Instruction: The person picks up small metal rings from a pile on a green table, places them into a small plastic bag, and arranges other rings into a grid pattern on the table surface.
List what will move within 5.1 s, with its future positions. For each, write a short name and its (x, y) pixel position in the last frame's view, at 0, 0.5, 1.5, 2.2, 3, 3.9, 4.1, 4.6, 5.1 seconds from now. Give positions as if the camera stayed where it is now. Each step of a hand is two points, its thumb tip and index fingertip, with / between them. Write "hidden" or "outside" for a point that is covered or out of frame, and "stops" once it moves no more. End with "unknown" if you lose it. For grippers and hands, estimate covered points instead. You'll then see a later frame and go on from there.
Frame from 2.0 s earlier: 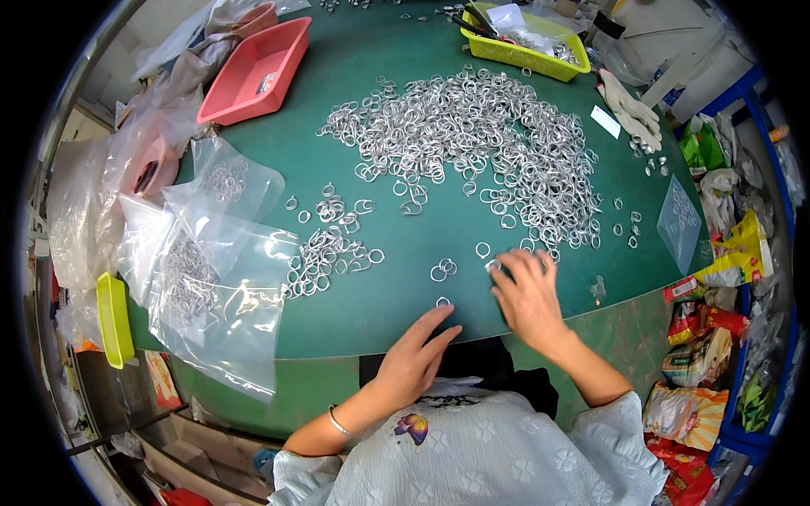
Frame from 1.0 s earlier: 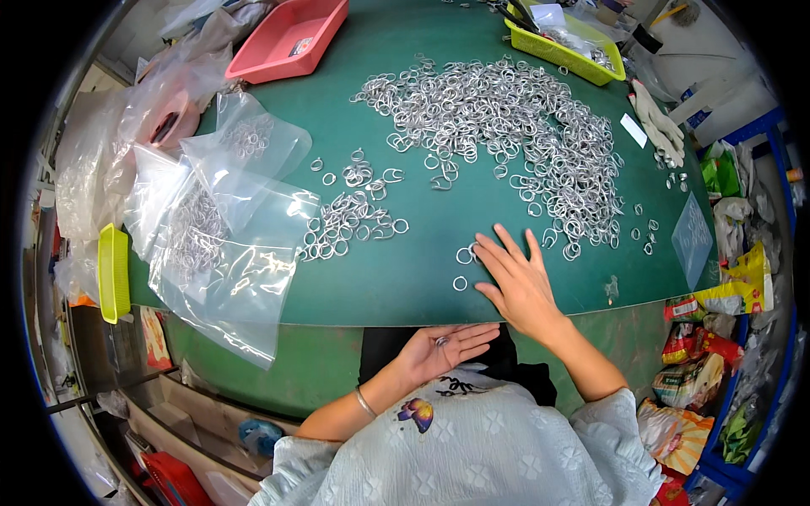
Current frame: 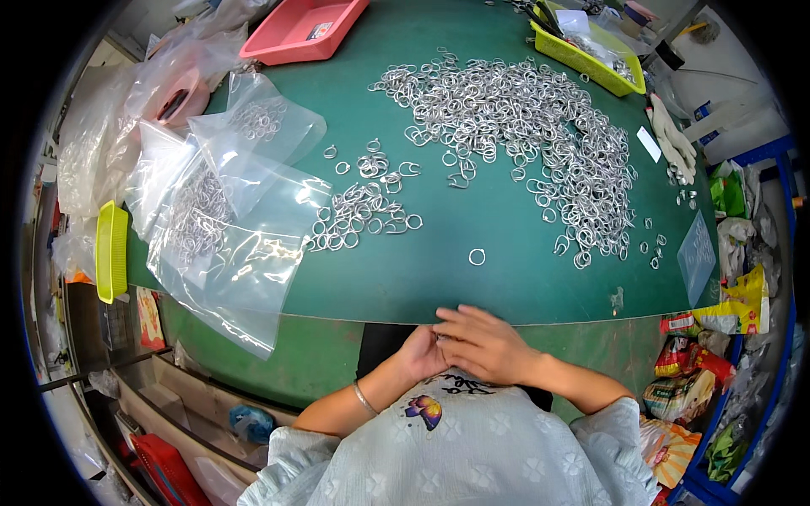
left hand: (445, 316)/(468, 319) (464, 328)/(478, 331) (466, 339)/(478, 329) (460, 334)/(473, 328) (464, 319)/(488, 325) (452, 354)/(468, 351) (465, 334)/(478, 316) (411, 250)/(413, 225) (399, 253)/(407, 243)
right hand: (453, 359)/(440, 342) (437, 227)/(439, 185) (507, 222)/(497, 197) (494, 290)/(489, 261) (498, 341)/(492, 321) (416, 230)/(408, 190) (451, 205)/(456, 174) (485, 214)/(479, 183) (484, 271)/(489, 236)

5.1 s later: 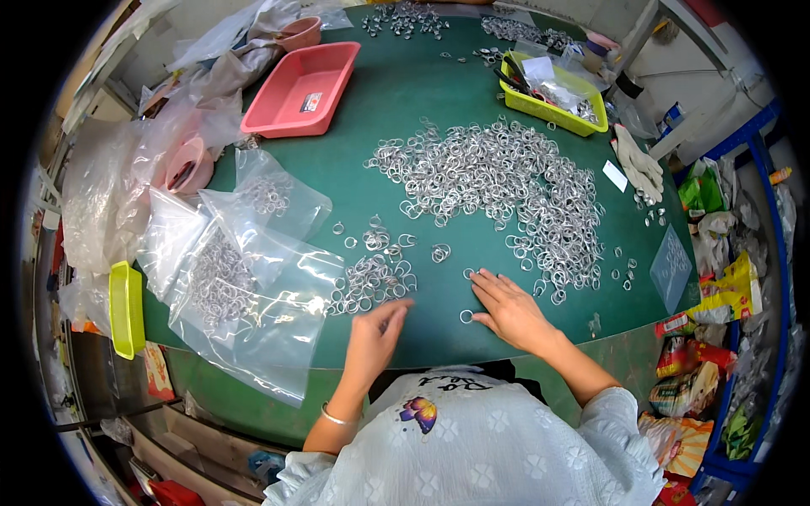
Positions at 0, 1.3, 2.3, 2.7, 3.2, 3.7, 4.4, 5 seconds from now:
handful of small metal rings: hidden hidden hidden hidden hidden (421, 353) (422, 351) (418, 325)
small silver ring: hidden hidden hidden hidden (402, 242) (442, 294) (446, 309) hidden
left hand: (406, 312)/(410, 302) (454, 376)/(461, 389) (413, 310)/(414, 295) (417, 321)/(416, 307) (427, 335)/(436, 321) (426, 322)/(443, 325) (442, 341)/(445, 332) (439, 321)/(437, 319)
right hand: (476, 317)/(477, 288) (482, 324)/(481, 294) (424, 266)/(416, 248) (389, 235)/(389, 231) (408, 239)/(405, 244) (447, 288)/(438, 295) (458, 300)/(452, 287) (492, 369)/(482, 353)

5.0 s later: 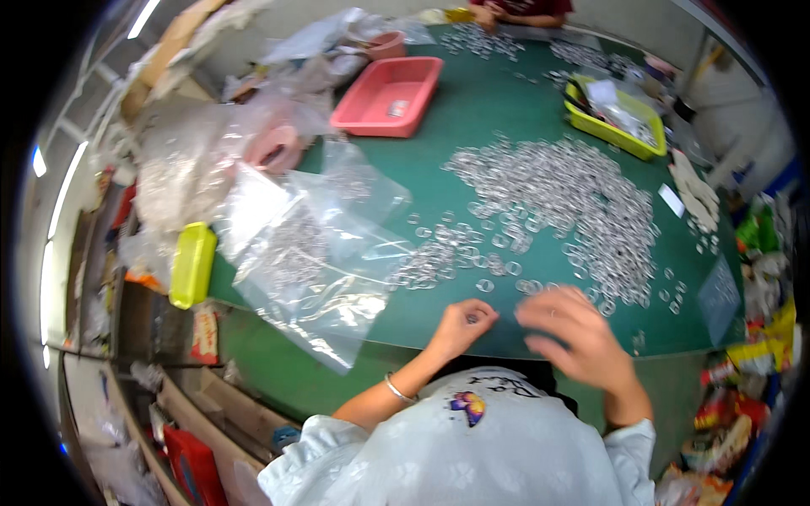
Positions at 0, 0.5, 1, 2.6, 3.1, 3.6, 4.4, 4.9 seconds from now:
handful of small metal rings: (473, 318) (467, 362) (476, 377) hidden hidden hidden (460, 361) (475, 347)
small silver ring: hidden hidden hidden hidden hidden hidden (493, 224) (501, 310)
left hand: (494, 317)/(492, 315) (469, 343)/(467, 349) (475, 363)/(496, 355) unknown
right hand: (533, 352)/(527, 332) outside unknown

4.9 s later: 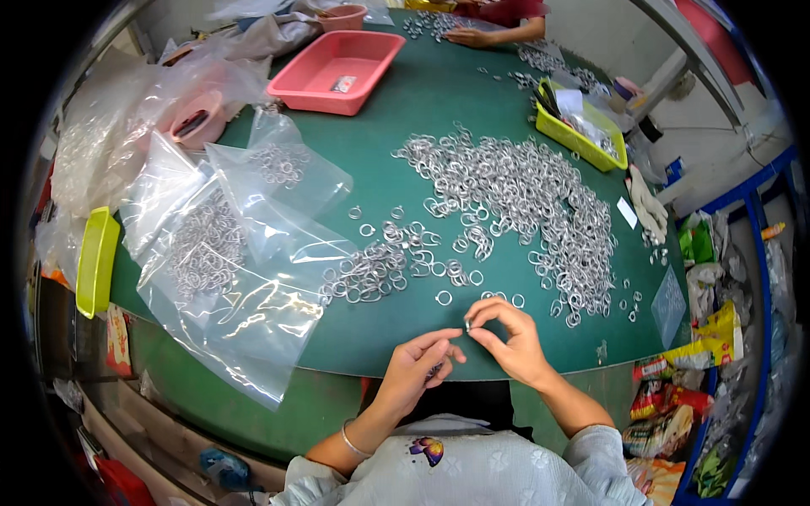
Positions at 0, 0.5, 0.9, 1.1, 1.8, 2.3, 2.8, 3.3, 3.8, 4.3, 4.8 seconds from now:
handful of small metal rings: (435, 369) (453, 360) (461, 361) (466, 361) (459, 411) (460, 398) (462, 401) (453, 392) (447, 382) (442, 383) (450, 390)
small silver ring: (467, 325) (483, 345) (494, 349) (515, 332) stops
small silver ring: (518, 300) (518, 300) (518, 300) (518, 300) (521, 303) (546, 331) (549, 338) (592, 324) (654, 321) hidden hidden
left hand: (444, 341)/(459, 332) (473, 349)/(484, 349) (485, 352)/(492, 345) (486, 352)/(495, 345) (473, 389)/(490, 393) (472, 380)/(487, 370) (471, 384)/(484, 370) (462, 379)/(473, 362) (459, 364)/(470, 350) (455, 364)/(463, 349) (466, 371)/(474, 359)
right hand: (468, 337)/(473, 326) (484, 355)/(496, 329) (502, 349)/(502, 341) (522, 335)/(524, 329) (514, 312)/(521, 300) (553, 330)/(535, 320) (536, 347)/(554, 319) (581, 331)/(593, 317) (650, 324)/(655, 319) (665, 308)/(670, 307) (630, 316)/(638, 306)

